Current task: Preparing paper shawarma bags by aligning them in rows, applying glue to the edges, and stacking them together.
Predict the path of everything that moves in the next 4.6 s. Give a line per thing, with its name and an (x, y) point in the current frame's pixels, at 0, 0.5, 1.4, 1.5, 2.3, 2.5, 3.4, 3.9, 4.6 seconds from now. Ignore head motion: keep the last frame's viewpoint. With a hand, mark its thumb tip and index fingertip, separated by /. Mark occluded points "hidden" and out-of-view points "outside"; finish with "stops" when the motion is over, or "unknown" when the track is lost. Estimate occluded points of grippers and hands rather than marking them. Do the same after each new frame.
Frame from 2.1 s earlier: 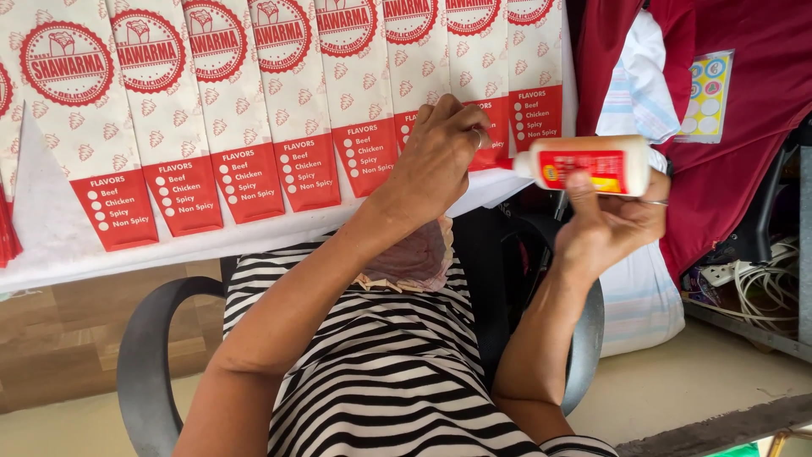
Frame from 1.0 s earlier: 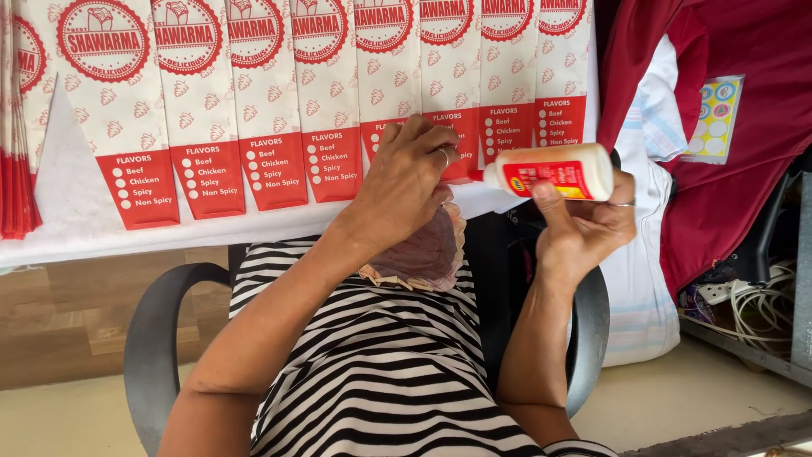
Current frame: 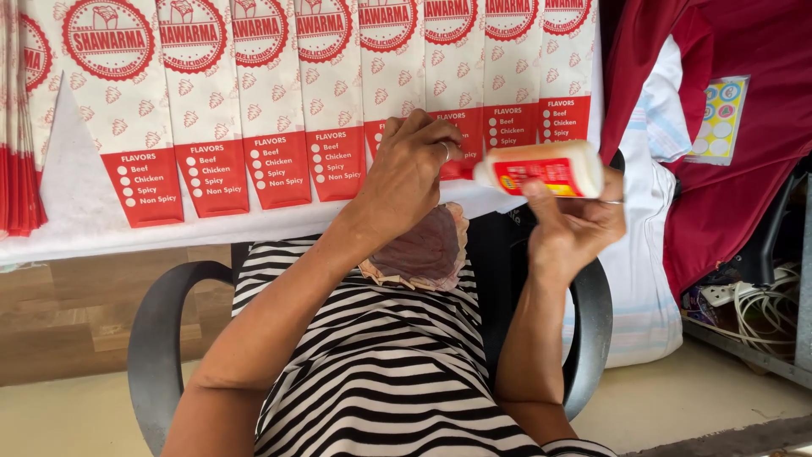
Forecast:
white glue bottle with red label: (538, 171) (545, 172) (454, 175) (484, 174) (467, 174) (465, 173) (465, 174) (379, 175) (446, 170)
left hand: (437, 159)/(457, 161) (436, 156)/(456, 163) (392, 206)/(395, 173) (391, 207)/(394, 172) (388, 174)/(395, 170) (378, 168)/(396, 170) (332, 185)/(329, 181) (333, 213)/(329, 178) (336, 195)/(332, 175)
right hand: (526, 178)/(571, 172) (534, 178)/(579, 173) (449, 192)/(489, 165) (475, 188)/(516, 165) (456, 192)/(499, 170) (458, 188)/(501, 165) (458, 185)/(504, 168) (375, 192)/(412, 163) (438, 181)/(479, 157)

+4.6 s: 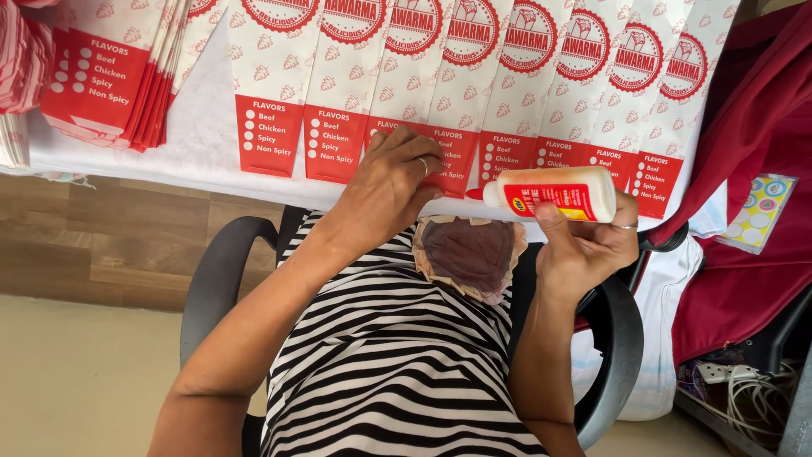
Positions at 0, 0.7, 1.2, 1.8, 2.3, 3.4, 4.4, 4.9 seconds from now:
white glue bottle with red label: (549, 196) (524, 190) (546, 193) (425, 171) (429, 169) (443, 173) (360, 155) (417, 160)
left hand: (437, 192)/(442, 173) (422, 169)/(441, 176) (395, 157)/(408, 159) (372, 201)/(378, 169) (376, 201)/(379, 168) (364, 160)/(380, 172) (317, 196)/(319, 162) (321, 177)/(318, 159)
right hand: (540, 204)/(584, 191) (510, 204)/(557, 189) (540, 203)/(585, 194) (421, 193)/(462, 166) (424, 190)/(466, 162) (434, 188)/(476, 163) (365, 179)/(403, 146) (406, 178)/(447, 148)

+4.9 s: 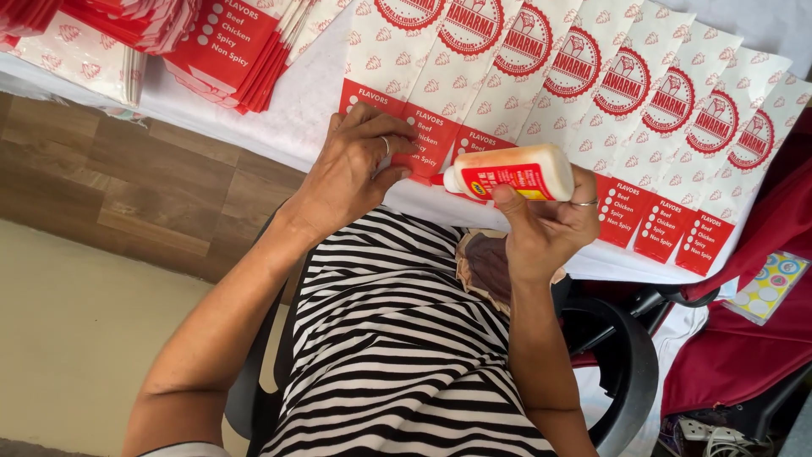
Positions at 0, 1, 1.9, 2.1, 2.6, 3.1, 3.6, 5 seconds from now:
white glue bottle with red label: (507, 175) (457, 160) (384, 131) (424, 145) (407, 137) (408, 140) (413, 143) (558, 57)
left hand: (409, 172)/(413, 155) (390, 147)/(414, 159) (340, 170)/(350, 134) (339, 168)/(348, 132) (344, 164)/(350, 130) (343, 150)/(353, 128) (341, 151)/(353, 128) (331, 156)/(356, 125)
right hand: (493, 190)/(540, 170) (450, 175)/(497, 154) (391, 156)/(430, 132) (420, 170)/(458, 146) (403, 160)/(443, 133) (404, 154)/(444, 135) (403, 158)/(445, 137) (577, 63)/(597, 44)

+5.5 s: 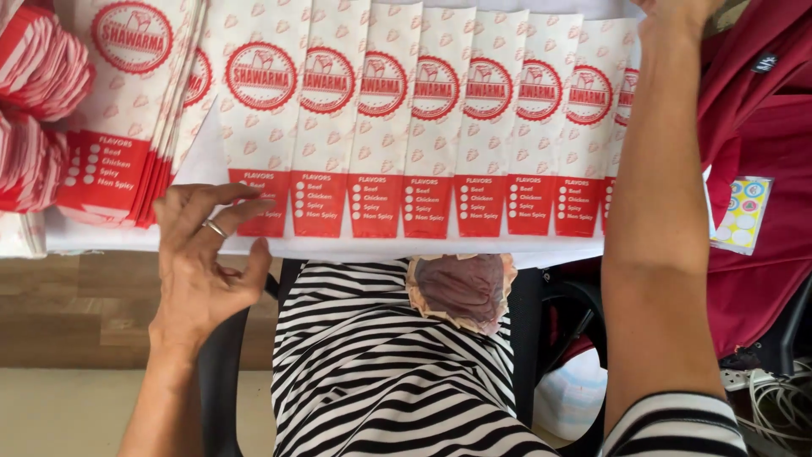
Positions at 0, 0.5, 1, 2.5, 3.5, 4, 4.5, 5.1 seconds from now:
red and white shawarma bag: (624, 135) (624, 135) (624, 135) (636, 154) stops
red and white shawarma bag: (587, 133) (587, 133) (587, 133) (587, 133) (587, 133) (589, 154) stops
left hand: (257, 234)/(270, 206) (560, 232)/(566, 215) (623, 241)/(635, 224) (620, 226)/(625, 219) (581, 247)/(596, 234) (571, 245)/(570, 239) (571, 231)/(567, 235) (584, 233)/(578, 222)

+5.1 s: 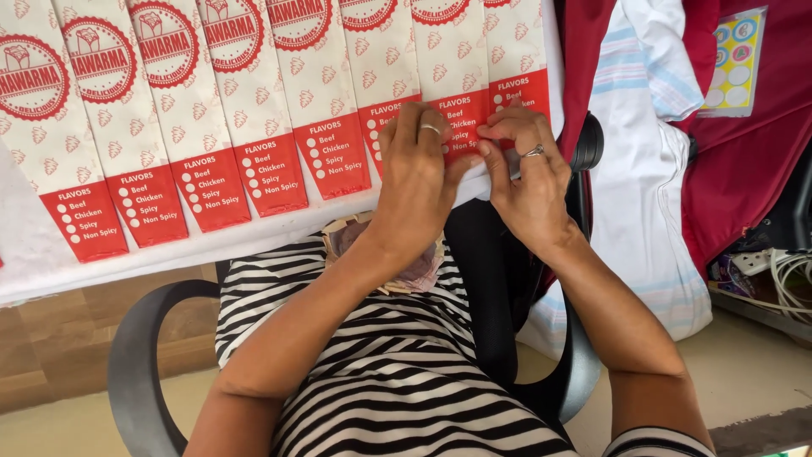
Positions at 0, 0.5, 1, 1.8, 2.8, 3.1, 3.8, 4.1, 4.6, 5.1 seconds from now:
left hand: (466, 153)/(449, 141) (444, 153)/(447, 131) (398, 189)/(395, 162) (382, 184)/(385, 186) (400, 171)/(383, 155) (385, 176)/(380, 156) (384, 185)/(387, 161) (324, 207)/(319, 185) (325, 209)/(326, 207) (333, 193)/(320, 195)
right hand: (481, 134)/(485, 132) (461, 145)/(485, 129) (412, 177)/(406, 154) (419, 171)/(423, 170) (424, 157)/(425, 156) (403, 155)/(417, 147) (416, 156)/(408, 146) (346, 206)/(335, 181) (352, 197)/(350, 193) (346, 182)/(358, 182)

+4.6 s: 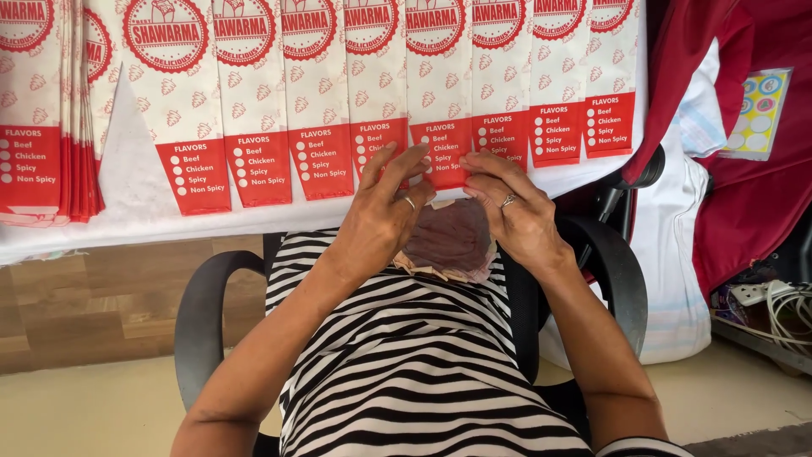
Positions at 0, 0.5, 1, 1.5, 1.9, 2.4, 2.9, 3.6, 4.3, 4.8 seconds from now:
red and white shawarma bag: (376, 74) (376, 74) (376, 74) (376, 74) (376, 74) (376, 78) (376, 81) (373, 81) (365, 82) (353, 82)
left hand: (431, 191)/(429, 190) (431, 179)/(425, 178) (453, 175)/(433, 163) (423, 180)/(427, 162) (376, 194)/(378, 174) (371, 195)/(368, 188) (367, 185)/(364, 186) (353, 175)/(354, 172) (356, 183)/(361, 178) (301, 205)/(300, 190)
right hand: (465, 182)/(464, 178) (461, 168)/(477, 168) (466, 164)/(473, 166) (442, 169)/(464, 164) (428, 178)/(419, 168) (402, 194)/(399, 187) (398, 179)/(403, 184) (402, 172)/(405, 171) (404, 171)/(403, 171) (330, 200)/(326, 184)

